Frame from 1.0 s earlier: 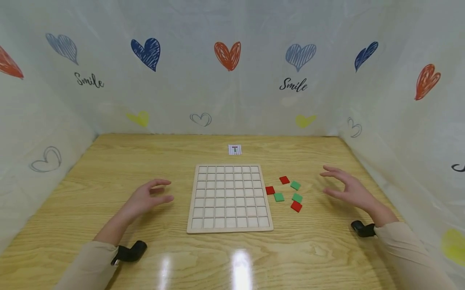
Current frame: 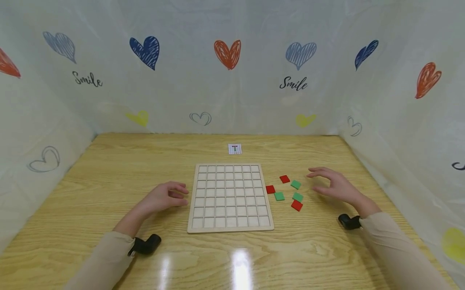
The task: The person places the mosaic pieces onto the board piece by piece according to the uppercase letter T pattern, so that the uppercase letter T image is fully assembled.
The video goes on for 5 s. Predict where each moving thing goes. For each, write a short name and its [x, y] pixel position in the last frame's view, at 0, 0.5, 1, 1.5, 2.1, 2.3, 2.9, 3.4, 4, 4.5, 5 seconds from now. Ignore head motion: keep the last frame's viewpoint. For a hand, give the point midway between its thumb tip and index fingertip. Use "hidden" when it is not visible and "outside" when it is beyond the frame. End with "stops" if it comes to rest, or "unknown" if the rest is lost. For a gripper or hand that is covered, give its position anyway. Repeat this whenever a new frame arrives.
red square mosaic tile: [285, 179] [285, 179] [285, 179] [285, 179] [285, 179] [285, 179] [284, 179] [280, 178] [271, 177] [264, 177] [257, 175]
left hand: [185, 199] [190, 203] [192, 206] stops
right hand: [311, 184] [302, 183] [296, 182] [290, 181] [286, 182] [285, 183] [283, 183] [280, 181] [270, 180] [261, 179] [254, 178]

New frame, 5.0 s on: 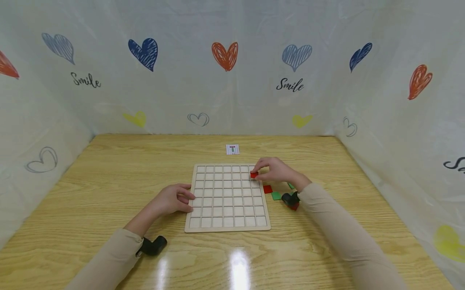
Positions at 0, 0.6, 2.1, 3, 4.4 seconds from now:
red square mosaic tile: [254, 175] [245, 173] [221, 175] stops
right hand: [252, 178] [242, 176] [217, 177] [214, 179] [235, 183]

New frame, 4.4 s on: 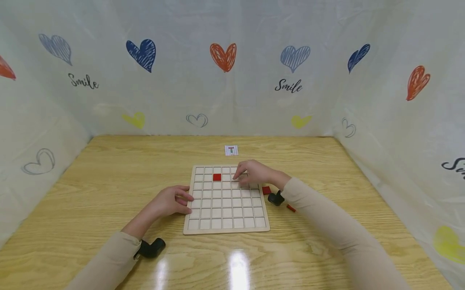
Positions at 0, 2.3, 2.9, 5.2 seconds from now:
red square mosaic tile: [266, 190] [266, 191] [266, 190] [234, 177]
right hand: [233, 184] [265, 196] [264, 193] [230, 180]

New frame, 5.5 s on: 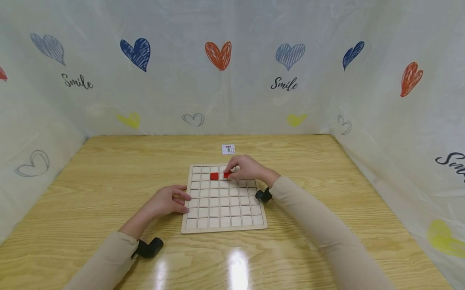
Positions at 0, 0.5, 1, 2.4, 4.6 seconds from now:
right hand: [223, 177] [219, 177] [219, 179] [241, 188] [280, 203]

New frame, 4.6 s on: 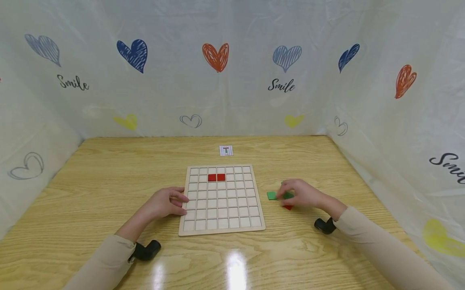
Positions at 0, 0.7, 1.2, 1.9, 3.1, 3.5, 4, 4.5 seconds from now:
red square mosaic tile: [288, 206] [287, 204] [286, 205] [278, 206] [256, 193] [250, 189] [245, 186] [239, 183]
right hand: [277, 204] [284, 209] [285, 209] [276, 209] [253, 196] [247, 193] [241, 190] [235, 186]

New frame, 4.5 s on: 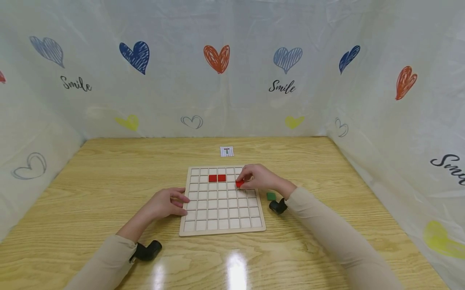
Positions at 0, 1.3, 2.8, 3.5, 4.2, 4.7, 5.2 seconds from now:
red square mosaic tile: [240, 184] [230, 178] stops
right hand: [236, 186] [227, 180] [235, 184] [245, 193] [258, 196] [266, 198] [270, 201]

